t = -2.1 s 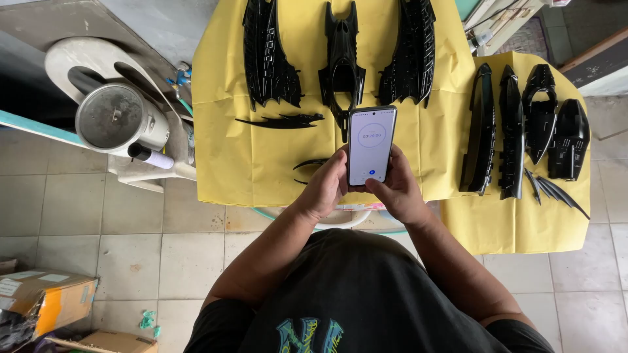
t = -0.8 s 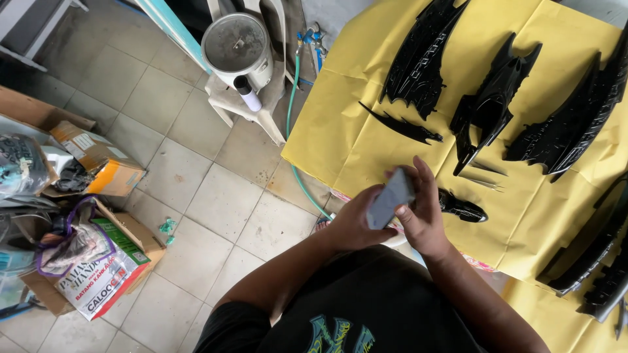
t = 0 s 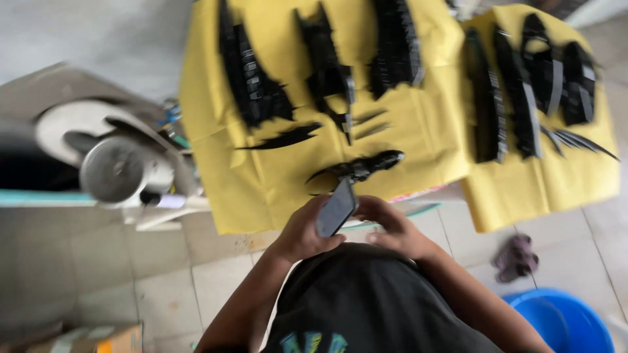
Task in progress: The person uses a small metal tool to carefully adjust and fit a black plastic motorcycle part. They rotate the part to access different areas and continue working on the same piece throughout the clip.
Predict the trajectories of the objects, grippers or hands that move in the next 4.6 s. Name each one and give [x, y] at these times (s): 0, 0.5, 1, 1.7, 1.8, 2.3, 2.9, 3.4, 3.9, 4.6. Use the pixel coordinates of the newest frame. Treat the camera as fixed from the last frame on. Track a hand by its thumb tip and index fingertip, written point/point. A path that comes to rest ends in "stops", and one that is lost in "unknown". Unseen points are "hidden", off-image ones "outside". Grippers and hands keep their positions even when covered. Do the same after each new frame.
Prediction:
smartphone with stopwatch screen: [337, 208] [268, 197] [275, 182] [273, 184] stops
curved metal tweezers: [372, 130] [372, 130] [372, 130] [372, 130] [372, 130] [371, 134] [450, 128] [447, 188] [431, 187] [421, 188]
left hand: [346, 240]/[334, 195] [287, 210]/[256, 206] [294, 192]/[259, 193] [290, 192]/[254, 184] [287, 198]/[277, 193] [348, 236]/[341, 243] [350, 235]/[343, 241] [370, 227]/[361, 230] [299, 217]/[279, 209] [389, 289]/[423, 294]
right hand: [365, 241]/[356, 197] [385, 234]/[371, 204] [385, 230]/[367, 201] [380, 210]/[371, 194] [387, 176]/[384, 165] [379, 137]/[379, 133] [445, 140]/[440, 132] [442, 184]/[426, 188] [430, 183]/[415, 189] [415, 190]/[404, 191]

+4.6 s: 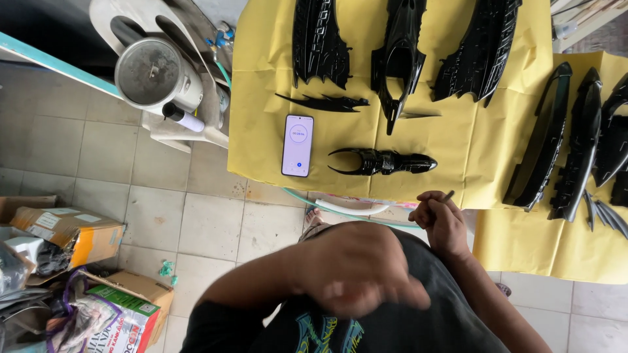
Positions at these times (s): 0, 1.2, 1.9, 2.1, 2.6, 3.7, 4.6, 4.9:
curved metal tweezers: [441, 203] [453, 216] [476, 204] [480, 202] [487, 197] [482, 199] [449, 206] [445, 202]
left hand: [383, 280]/[414, 298] [367, 219]/[354, 223] [345, 193]/[347, 193] [347, 191]/[348, 189] [340, 178]/[334, 180] [353, 171]/[345, 194] [387, 213]/[391, 229] [426, 283]/[434, 289]
right hand: [432, 203]/[421, 200] [448, 208]/[424, 205] [469, 198]/[462, 193] [472, 197]/[465, 189] [479, 193]/[474, 184] [476, 196]/[471, 186] [444, 203]/[437, 192] [442, 200]/[434, 188]

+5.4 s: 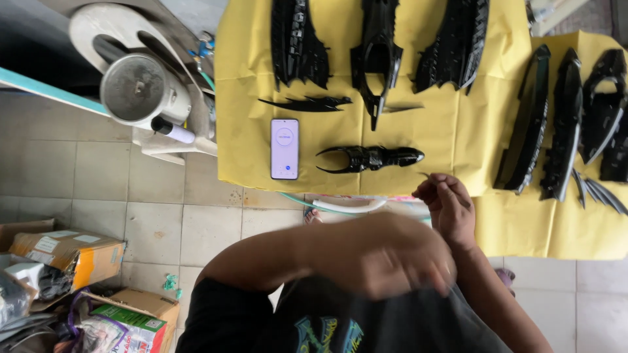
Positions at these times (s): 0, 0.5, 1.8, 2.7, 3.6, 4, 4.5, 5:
curved metal tweezers: [446, 189] [460, 194] [460, 194] [398, 141] [458, 181] [492, 166] [514, 166] [600, 158]
black plastic part with two pincer prongs: [370, 158] [370, 158] [371, 157] [367, 159] [440, 156] [451, 150] [468, 161] [501, 163]
left hand: [430, 284]/[446, 282] [338, 159]/[338, 157] [352, 164]/[344, 152] [354, 164]/[348, 155] [407, 174]/[409, 165] [468, 178]/[443, 141] [461, 170]/[431, 136] [457, 180]/[443, 141]
right hand: [442, 184]/[434, 179] [455, 189]/[449, 179] [451, 187]/[450, 177] [383, 168]/[385, 148] [437, 193]/[442, 171] [457, 190]/[471, 156] [487, 196]/[487, 159] outside/[607, 151]

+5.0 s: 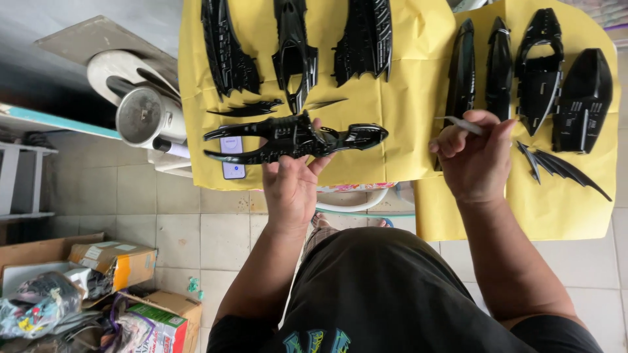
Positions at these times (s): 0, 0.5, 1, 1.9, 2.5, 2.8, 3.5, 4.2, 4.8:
curved metal tweezers: [465, 126] [445, 135] [398, 129] [372, 130] [367, 132] stops
black plastic part with two pincer prongs: [297, 138] [296, 124] [261, 122] [231, 124] [227, 128] stops
left hand: [288, 159]/[273, 126] [286, 150]/[265, 107] [248, 146]/[229, 106] [229, 146]/[204, 113] [225, 149]/[202, 119] [221, 148]/[201, 117] [222, 147]/[200, 115] [221, 148]/[200, 117] [219, 151]/[198, 124]
right hand: [512, 123]/[470, 117] [456, 138]/[442, 127] [402, 131]/[397, 124] [375, 131]/[373, 127] [371, 133]/[369, 129] stops

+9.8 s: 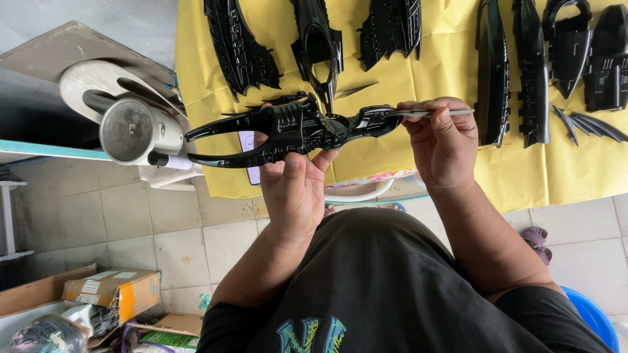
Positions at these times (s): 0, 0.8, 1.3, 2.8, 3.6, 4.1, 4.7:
curved metal tweezers: [431, 112] [430, 114] [431, 115] [428, 114] [427, 116] [433, 116] [500, 114]
left hand: [297, 153]/[264, 116] [294, 156]/[264, 121] [296, 157]/[265, 122] [293, 157]/[262, 122] [294, 157]/[260, 121] [298, 166]/[255, 117] [244, 140]/[274, 95]
right hand: [443, 110]/[432, 108] [441, 112]/[430, 108] [440, 113]/[431, 109] [437, 112]/[428, 108] [438, 113]/[428, 109] [447, 113]/[437, 109] [481, 113]/[477, 113]

